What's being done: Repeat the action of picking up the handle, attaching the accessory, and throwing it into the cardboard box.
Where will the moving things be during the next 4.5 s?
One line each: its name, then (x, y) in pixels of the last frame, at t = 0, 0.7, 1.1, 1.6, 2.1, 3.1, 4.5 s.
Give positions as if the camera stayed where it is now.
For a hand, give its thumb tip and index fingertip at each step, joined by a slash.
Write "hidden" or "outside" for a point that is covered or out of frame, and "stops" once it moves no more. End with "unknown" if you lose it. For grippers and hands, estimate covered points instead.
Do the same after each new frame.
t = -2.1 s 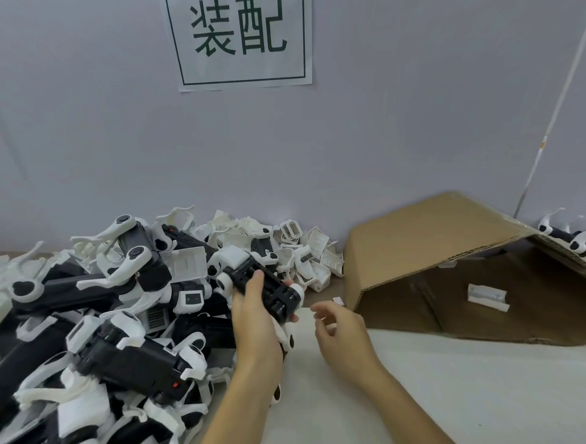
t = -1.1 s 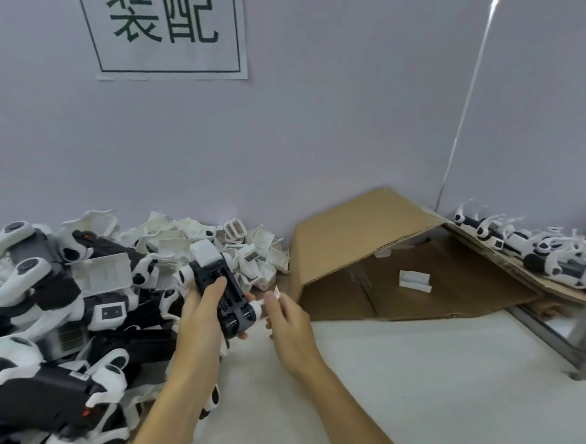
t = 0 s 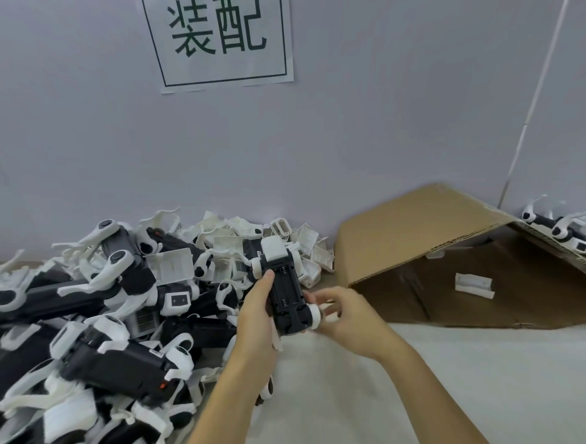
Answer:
black handle body with white legs: (285, 289) (273, 275) (277, 279) (299, 280) (307, 282) (254, 291) (268, 278)
white vented cover: (325, 302) (310, 347) stops
left hand: (271, 271)/(300, 280) (264, 267)/(271, 254) (269, 266)/(267, 247) (297, 294)/(307, 275) (308, 295)/(318, 283) (261, 267)/(267, 281) (253, 269)/(274, 260)
right hand: (301, 322)/(301, 303) (269, 315)/(273, 281) (268, 318)/(273, 298) (282, 285)/(296, 234) (287, 276)/(302, 254) (319, 254)/(301, 250) (281, 305)/(269, 265)

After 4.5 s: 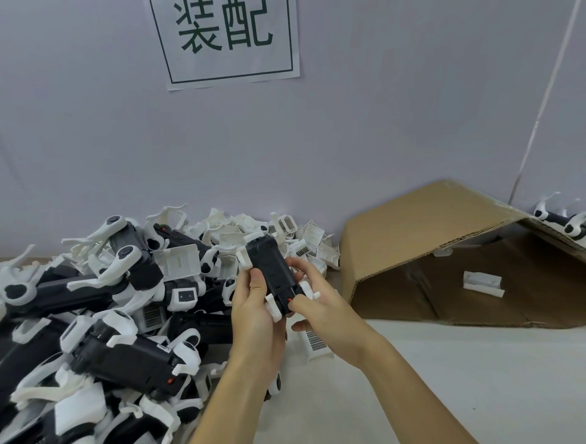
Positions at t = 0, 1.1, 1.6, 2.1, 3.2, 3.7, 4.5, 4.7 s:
black handle body with white legs: (275, 275) (274, 282) (277, 280) (264, 277) (283, 282) (288, 281) (296, 285) (292, 286)
white vented cover: (316, 342) (316, 342) (316, 342) (307, 338) (304, 262) (298, 281) (297, 289) (292, 290)
left hand: (259, 265)/(281, 257) (273, 264)/(277, 261) (288, 267)/(290, 264) (271, 262)/(269, 261) (279, 275)/(285, 262) (292, 268)/(293, 257) (289, 266)/(305, 268) (282, 265)/(305, 275)
right hand: (288, 301)/(276, 261) (303, 289)/(293, 256) (310, 257)/(303, 262) (288, 350)/(309, 329) (290, 275)/(293, 267) (280, 298)/(290, 254) (299, 260)/(283, 280) (294, 261)/(282, 281)

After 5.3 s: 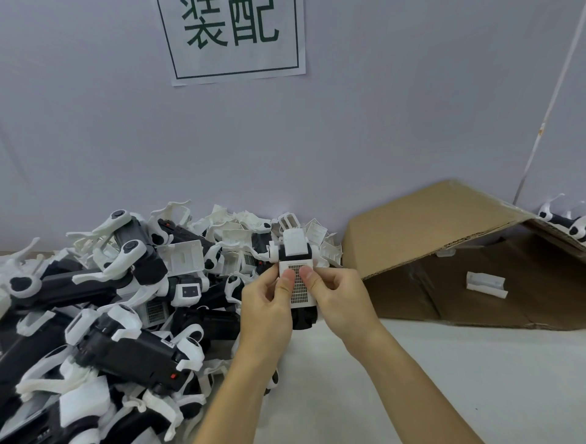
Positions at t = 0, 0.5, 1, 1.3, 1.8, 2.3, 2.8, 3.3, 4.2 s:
black handle body with white legs: (299, 282) (302, 278) (287, 263) (301, 263) (416, 179) outside hidden hidden hidden
white vented cover: (299, 285) (302, 277) (289, 260) (305, 261) hidden hidden hidden hidden hidden
black handle body with white legs: (261, 243) (261, 243) (261, 243) (261, 243) (261, 243) (261, 243) (261, 243) (289, 228) (289, 279)
left hand: (287, 268)/(307, 265) (292, 275)/(309, 263) (299, 266)/(297, 253) (284, 260)/(302, 251) (269, 272)/(286, 258) (281, 285)/(302, 282) (281, 285)/(287, 268) (279, 276)/(289, 275) (291, 260)/(306, 278)
right hand: (300, 265)/(287, 272) (302, 274)/(290, 267) (296, 267)/(296, 281) (291, 286)/(301, 287) (406, 190)/(389, 188) (311, 313)/(297, 305) (271, 265)/(271, 236) (313, 220)/(304, 234) (332, 309)/(317, 318)

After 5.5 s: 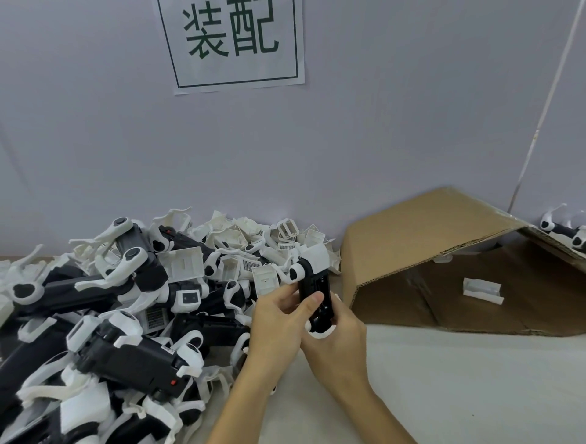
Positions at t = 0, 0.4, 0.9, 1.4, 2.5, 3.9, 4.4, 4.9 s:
black handle body with white legs: (315, 291) (307, 287) (329, 292) (284, 282) (279, 288) (281, 287) (282, 287) (286, 272)
left hand: (318, 294)/(321, 278) (307, 293)/(316, 276) (322, 309)/(339, 304) (279, 274)/(295, 271) (279, 280)/(285, 268) (280, 279)/(283, 264) (279, 280)/(283, 267) (279, 272)/(288, 268)
right hand: (293, 320)/(300, 298) (310, 307)/(320, 260) (303, 271)/(322, 268) (326, 261)/(334, 237) (288, 307)/(279, 285) (289, 307)/(279, 289) (296, 315)/(279, 294) (310, 289)/(301, 277)

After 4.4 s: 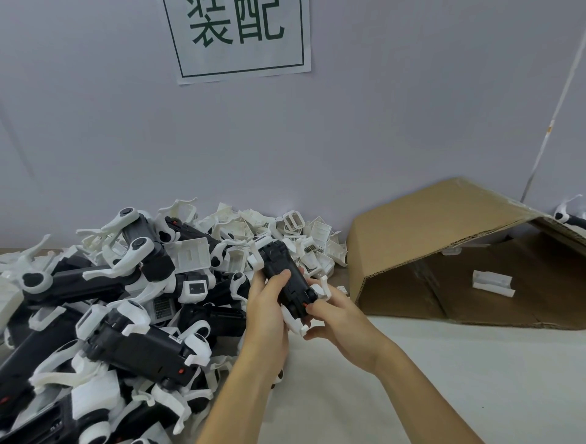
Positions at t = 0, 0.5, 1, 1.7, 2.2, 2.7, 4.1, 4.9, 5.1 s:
black handle body with white legs: (288, 278) (293, 263) (285, 271) (282, 273) (281, 274) (288, 275) (301, 269) (304, 278) (300, 279)
white vented cover: hidden hidden hidden hidden hidden (336, 269) (307, 268) (306, 282) (301, 281)
left hand: (285, 271)/(290, 258) (286, 264)/(294, 259) (288, 254)/(293, 277) (276, 259)/(293, 267) (276, 261)/(291, 269) (286, 262)/(300, 271) (288, 261)/(310, 259) (293, 262)/(315, 268) (286, 261)/(314, 274)
right hand: (303, 306)/(286, 286) (317, 280)/(308, 268) (305, 296)/(295, 267) (325, 265)/(308, 259) (302, 260)/(294, 264) (326, 268)/(323, 259) (286, 269)/(310, 257) (305, 262)/(292, 263) (303, 259)/(292, 268)

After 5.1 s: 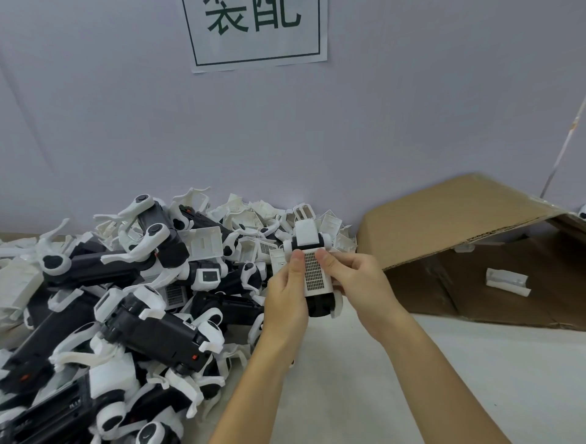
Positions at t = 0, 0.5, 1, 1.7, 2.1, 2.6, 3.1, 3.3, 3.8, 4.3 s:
black handle body with white legs: (313, 270) (317, 270) (313, 264) (312, 269) (302, 252) (330, 246) (304, 264) (306, 261) (322, 285) (494, 170)
white vented cover: (314, 272) (317, 272) (312, 260) (312, 269) (302, 247) (334, 237) (308, 260) (309, 256) hidden hidden
left hand: (300, 252)/(327, 266) (307, 259)/(325, 266) (306, 264)/(323, 260) (301, 247)/(323, 269) (288, 252)/(314, 244) (288, 249)/(280, 239) (286, 248)/(275, 240) (281, 246)/(275, 240) (264, 259)/(273, 242) (269, 263)/(278, 244)
right hand: (316, 251)/(305, 259) (319, 256)/(307, 257) (315, 264)/(304, 258) (317, 250)/(305, 260) (295, 271)/(300, 252) (342, 248)/(337, 247) (325, 287)/(326, 244) (327, 267)/(322, 242) (342, 283)/(328, 288) (404, 207)/(387, 210)

